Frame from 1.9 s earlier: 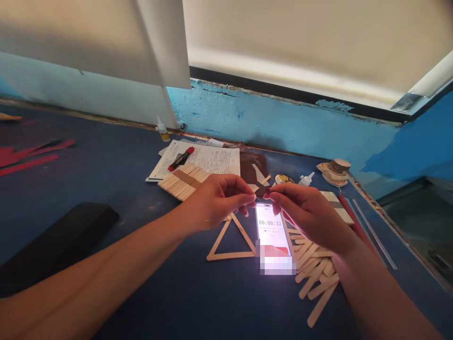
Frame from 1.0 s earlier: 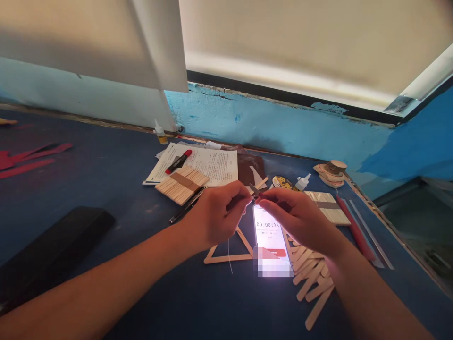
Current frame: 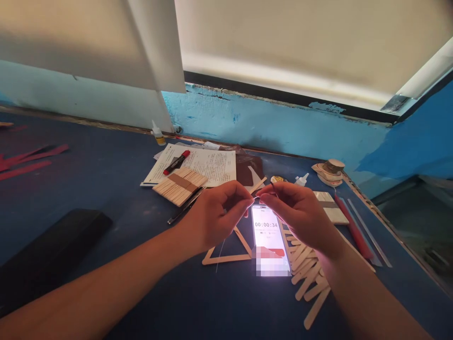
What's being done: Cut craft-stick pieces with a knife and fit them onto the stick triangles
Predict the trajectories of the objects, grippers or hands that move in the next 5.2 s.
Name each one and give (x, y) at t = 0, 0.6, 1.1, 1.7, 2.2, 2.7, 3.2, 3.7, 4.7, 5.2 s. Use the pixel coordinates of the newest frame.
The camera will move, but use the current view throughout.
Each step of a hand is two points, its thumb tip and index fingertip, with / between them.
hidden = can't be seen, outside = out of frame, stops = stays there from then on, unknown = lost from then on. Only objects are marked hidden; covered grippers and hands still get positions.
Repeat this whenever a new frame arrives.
red-handled craft knife: hidden (364, 183) (284, 184) (241, 223) (250, 214) (265, 205) (258, 202) hidden hidden (251, 200)
thin piece of white thread: (224, 243) (231, 220) (236, 205) (230, 207) (229, 204) (238, 213) (242, 210) (243, 216) (245, 230) (242, 209)
left hand: (253, 202)/(250, 207) (253, 192)/(247, 198) (249, 192)/(246, 193) (239, 190)/(237, 190) (241, 188)/(238, 187) (248, 200)/(247, 195) (249, 203)/(248, 196) (251, 205)/(251, 193) (251, 202)/(251, 206) (247, 192)/(243, 205)
right hand: (261, 200)/(256, 199) (367, 149)/(361, 175) (263, 190)/(264, 198) (242, 225)/(243, 235) (245, 218)/(242, 213) (257, 207)/(242, 188) (258, 209)/(243, 185) (262, 208)/(241, 191) (260, 208)/(242, 187) (261, 204)/(243, 186)

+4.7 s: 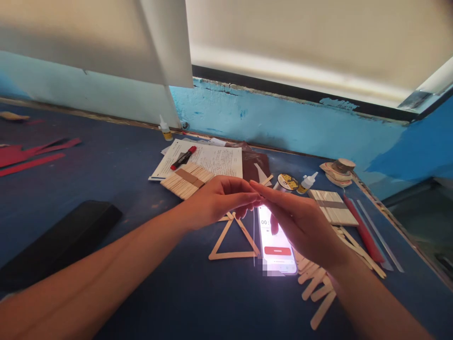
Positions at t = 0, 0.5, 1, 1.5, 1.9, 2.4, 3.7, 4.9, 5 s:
red-handled craft knife: hidden (259, 197) (266, 195) (265, 195) (262, 193) (273, 199) (280, 199) (290, 183) (290, 185)
thin piece of white thread: (254, 227) (251, 206) (247, 209) (249, 208) hidden hidden hidden hidden hidden
left hand: (260, 199)/(260, 203) (256, 189)/(252, 202) (255, 193)/(254, 203) (254, 195)/(253, 205) (257, 182)/(254, 202) (264, 196)/(256, 194) (256, 186)/(253, 198) (265, 199)/(259, 216) (268, 203)/(263, 219)
right hand: (269, 206)/(252, 184) (269, 202)/(252, 183) (270, 205)/(256, 183) (269, 202)/(255, 183) (270, 202)/(255, 183) (272, 201)/(256, 180) (271, 199)/(262, 173) (273, 194)/(269, 193) (268, 199)/(264, 200)

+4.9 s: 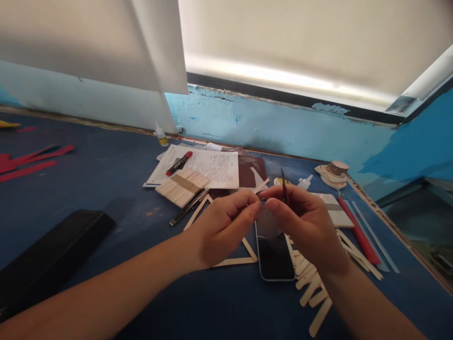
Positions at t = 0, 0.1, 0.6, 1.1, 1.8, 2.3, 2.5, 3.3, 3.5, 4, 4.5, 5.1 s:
red-handled craft knife: (285, 188) (285, 190) (285, 193) (283, 199) (281, 205) (265, 206) (294, 216) stops
thin piece of white thread: hidden hidden (261, 198) (235, 206) (235, 210) (234, 209) (233, 207) (231, 209) stops
left hand: (259, 204)/(254, 222) (262, 209)/(258, 225) (252, 195)/(258, 206) (241, 178)/(250, 182) (248, 187)/(252, 194) (246, 189)/(247, 194) (243, 194)/(242, 203) (237, 200)/(231, 214) (236, 202)/(228, 216) (233, 204)/(228, 216) (232, 205)/(227, 218) (234, 207)/(230, 219)

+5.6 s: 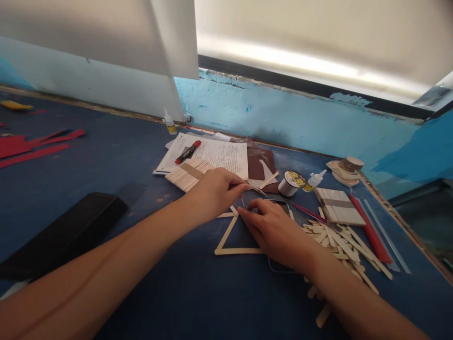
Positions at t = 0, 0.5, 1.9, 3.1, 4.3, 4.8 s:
left hand: (248, 187)/(241, 202) (249, 187)/(252, 188) (253, 183)/(247, 183) (252, 179)/(245, 179) stops
right hand: (248, 223)/(235, 211) (251, 224)/(236, 211) (252, 224)/(236, 212) (244, 204)/(239, 206) (243, 206)/(239, 204) (240, 206)/(236, 206)

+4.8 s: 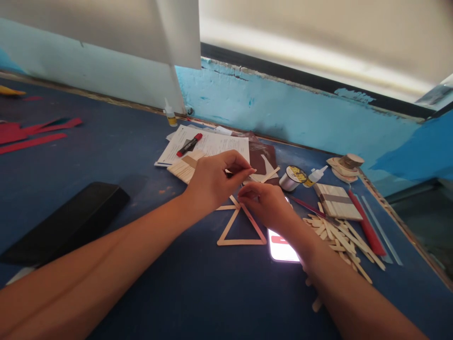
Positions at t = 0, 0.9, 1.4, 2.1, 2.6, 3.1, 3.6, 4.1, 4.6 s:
right hand: (243, 199)/(239, 199) (241, 198)/(236, 198) (246, 197)/(238, 196) (247, 197)/(239, 196) (245, 199)/(238, 200) (245, 198)/(239, 200) (243, 200)/(239, 204) (273, 210)/(268, 190) (293, 256)/(284, 193)

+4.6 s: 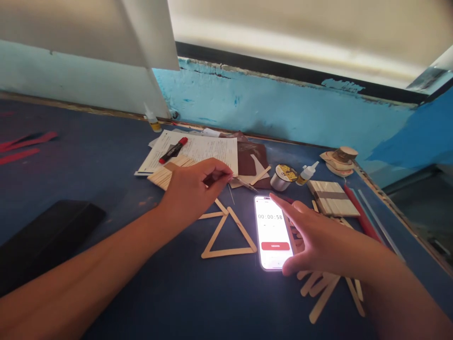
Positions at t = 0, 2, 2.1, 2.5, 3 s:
right hand: (284, 266)/(273, 195) (270, 212)/(273, 190) (268, 208)/(271, 197) (264, 200)/(257, 195) (279, 193)/(279, 203)

